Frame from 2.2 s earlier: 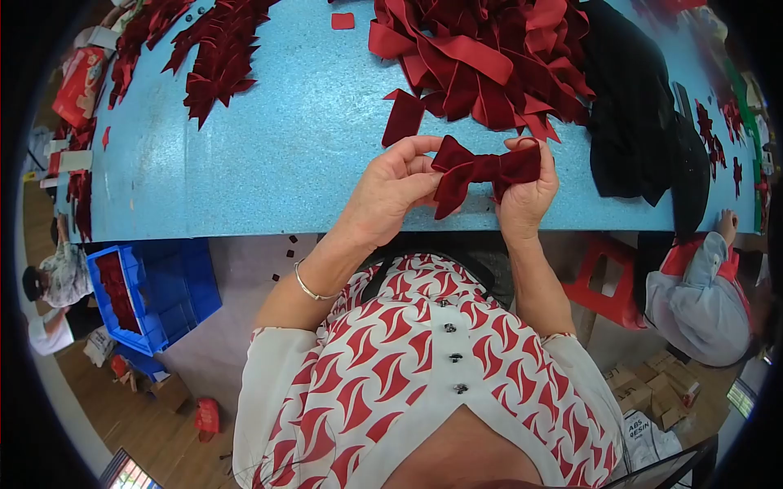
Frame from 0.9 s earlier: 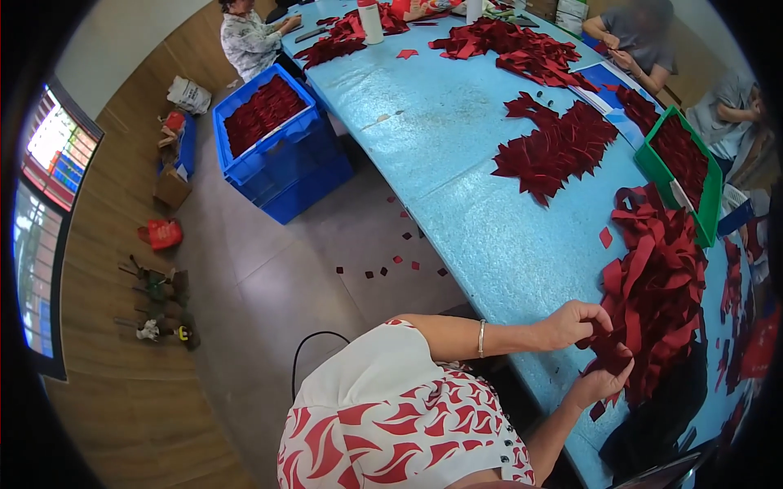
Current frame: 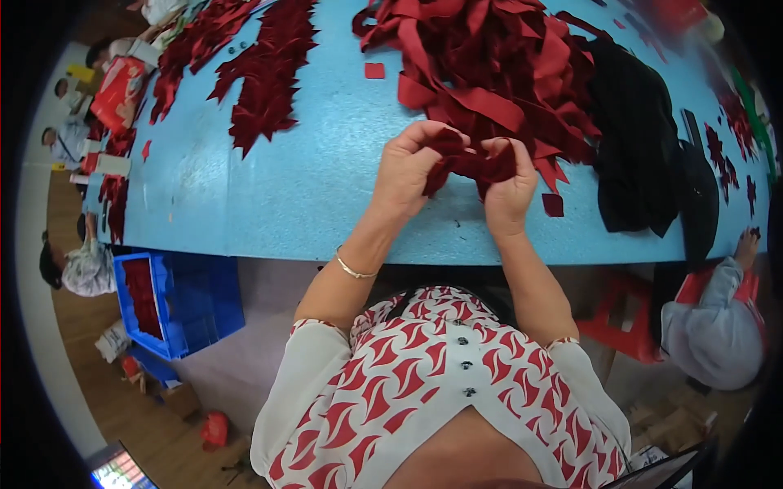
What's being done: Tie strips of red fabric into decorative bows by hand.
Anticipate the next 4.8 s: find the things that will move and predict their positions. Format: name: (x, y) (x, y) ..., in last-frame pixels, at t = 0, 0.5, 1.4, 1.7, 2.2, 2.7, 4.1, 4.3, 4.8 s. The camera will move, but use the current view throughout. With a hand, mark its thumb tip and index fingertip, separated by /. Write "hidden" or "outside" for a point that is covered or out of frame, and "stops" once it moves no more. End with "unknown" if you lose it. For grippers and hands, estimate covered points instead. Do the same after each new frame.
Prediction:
dark red velvet bow: (467, 164) (471, 148) (467, 147) (476, 150) (481, 149) (464, 157) (476, 153) (455, 160) (433, 190)
left hand: (448, 155)/(451, 130) (445, 130)/(444, 107) (443, 126)/(450, 113) (452, 130)/(459, 120) (458, 130)/(463, 124) (444, 146)/(452, 141) (459, 142)/(464, 132) (441, 155)/(447, 143) (416, 186)/(424, 176)
right hand: (496, 151)/(489, 142) (503, 136)/(495, 133) (498, 129)/(495, 127) (502, 129)/(498, 127) (506, 131)/(503, 127) (488, 138)/(483, 136) (493, 145)/(482, 139) (472, 157)/(462, 153) (452, 180)/(452, 173)

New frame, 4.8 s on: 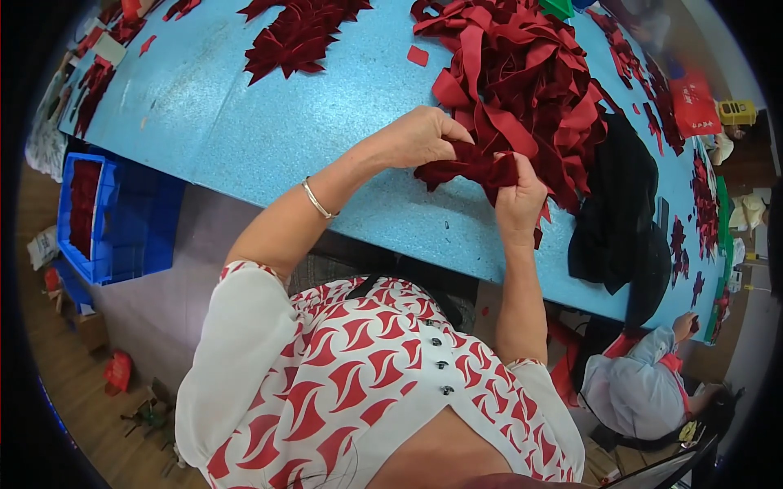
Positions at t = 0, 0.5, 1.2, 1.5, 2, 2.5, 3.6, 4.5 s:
dark red velvet bow: (476, 165) (503, 144) (507, 133) (505, 130) (500, 126) (507, 123) (515, 132) (519, 133)
left hand: (462, 155)/(469, 149) (487, 119)/(497, 112) (490, 105)/(501, 101) (488, 94)/(498, 95) (478, 97)/(488, 90) (488, 93)/(506, 82) (498, 105)/(513, 95) (505, 96)/(513, 103)
right hand: (501, 161)/(500, 155) (535, 141)/(534, 132) (536, 140)/(527, 134) (528, 136)/(520, 130) (526, 136)/(519, 129) (534, 127)/(523, 123) (544, 134)/(538, 126) (553, 132)/(542, 131)

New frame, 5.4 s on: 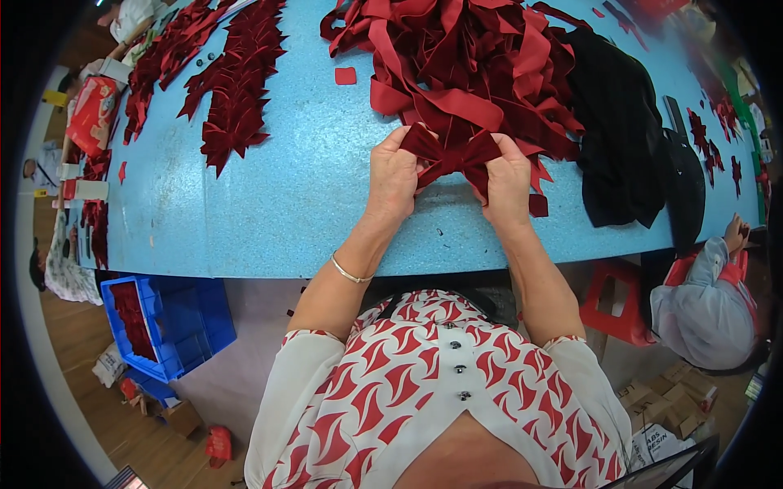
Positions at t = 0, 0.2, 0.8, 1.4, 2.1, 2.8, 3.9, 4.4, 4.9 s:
dark red velvet bow: (451, 159) (452, 157) (489, 152) (474, 166) (495, 184) (500, 174) (497, 191) (507, 192) (501, 194)
left hand: (422, 138)/(433, 131) (420, 137)/(429, 130) (453, 150)/(458, 111) (476, 169)/(474, 168) (492, 202)/(490, 189) (506, 170)/(502, 167) (502, 180)/(501, 178) (503, 203)/(505, 188) (498, 198)/(501, 185)
right hand: (482, 145)/(474, 140) (488, 149)/(477, 138) (517, 135)/(503, 132) (495, 176)/(490, 164) (509, 166)/(509, 164) (513, 167)/(510, 156) (512, 179)/(509, 177) (533, 170)/(528, 166) (503, 180)/(501, 181)

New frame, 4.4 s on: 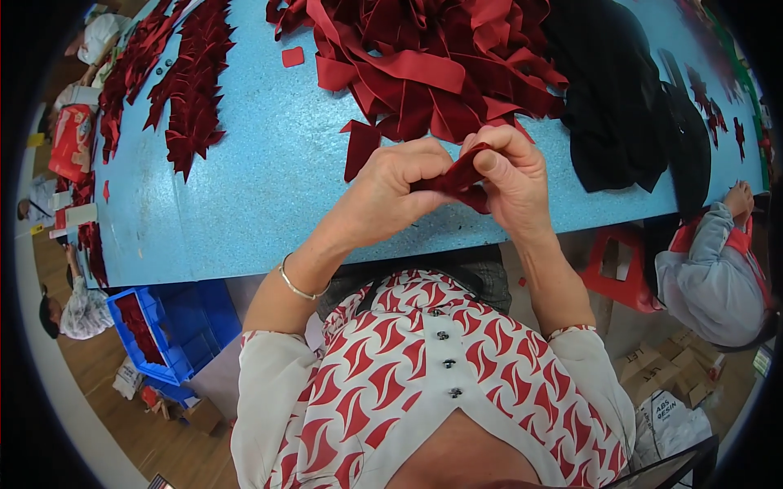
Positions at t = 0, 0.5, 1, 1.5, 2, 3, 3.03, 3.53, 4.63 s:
dark red velvet bow: (453, 182) (449, 183) (422, 157) (375, 84) (377, 70) (387, 140) (376, 151) (336, 208) (382, 68)
left hand: (449, 197)/(451, 177) (446, 188)/(450, 170) (381, 123)/(375, 86) (357, 78)/(345, 56) (371, 84)/(385, 65) (382, 144)/(374, 129) (375, 153)/(367, 135) (323, 224)/(319, 190) (349, 66)/(346, 45)
right hand: (485, 150)/(480, 145) (450, 165)/(448, 167) (457, 161)/(450, 155) (398, 65)/(400, 42) (420, 56)/(401, 18) (424, 116)/(391, 88) (414, 127)/(381, 100) (379, 182)/(354, 154) (422, 73)/(417, 47)

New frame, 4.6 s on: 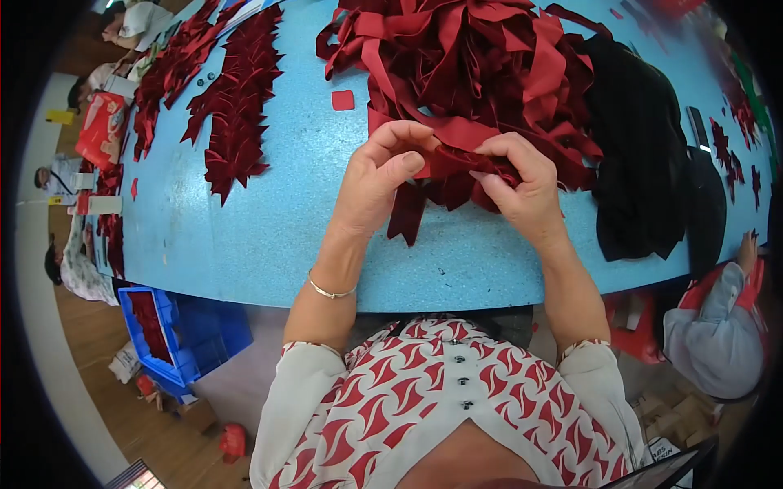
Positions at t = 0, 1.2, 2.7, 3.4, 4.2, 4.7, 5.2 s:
dark red velvet bow: (455, 169) (481, 169) (458, 194) (441, 235) (435, 231) (432, 230) (437, 221)
left hand: (429, 165)/(427, 142) (466, 192)/(468, 173) (455, 152)/(465, 156) (454, 219)/(455, 217) (445, 220)/(443, 213) (443, 228)/(439, 210) (444, 214)/(444, 196)
right hand: (485, 174)/(485, 152) (508, 179)/(505, 155) (480, 204)/(495, 199) (457, 238)/(467, 240) (445, 233)/(454, 230) (450, 226)/(452, 225) (459, 207)/(462, 205)

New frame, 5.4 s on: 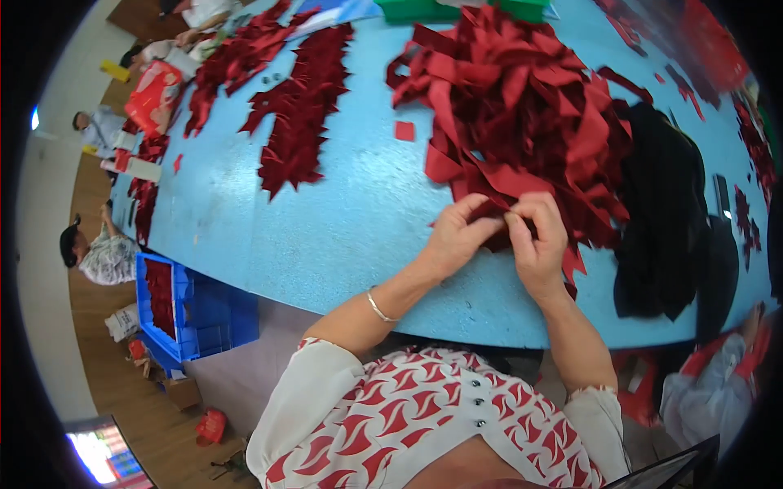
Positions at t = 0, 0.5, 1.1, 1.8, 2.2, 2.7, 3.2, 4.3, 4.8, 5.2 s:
dark red velvet bow: (499, 227) (514, 221) (530, 222) (501, 208) (507, 213) (512, 216) (508, 211) stops
left hand: (497, 222)/(500, 212) (510, 217)/(510, 211) (526, 234)/(522, 227) (481, 171)/(485, 173) (497, 200)/(494, 187) (507, 210)/(504, 196) (505, 208)/(504, 198) (502, 199)/(503, 191) (503, 201)/(505, 195) (506, 207)/(505, 200)
right hand: (515, 214)/(517, 212) (525, 201)/(522, 197) (531, 201)/(527, 199) (521, 214)/(522, 200) (530, 210)/(525, 193) (527, 200)/(522, 193) (527, 194)/(521, 191) (527, 199)/(521, 179) (527, 199)/(525, 169) (524, 201)/(523, 170)

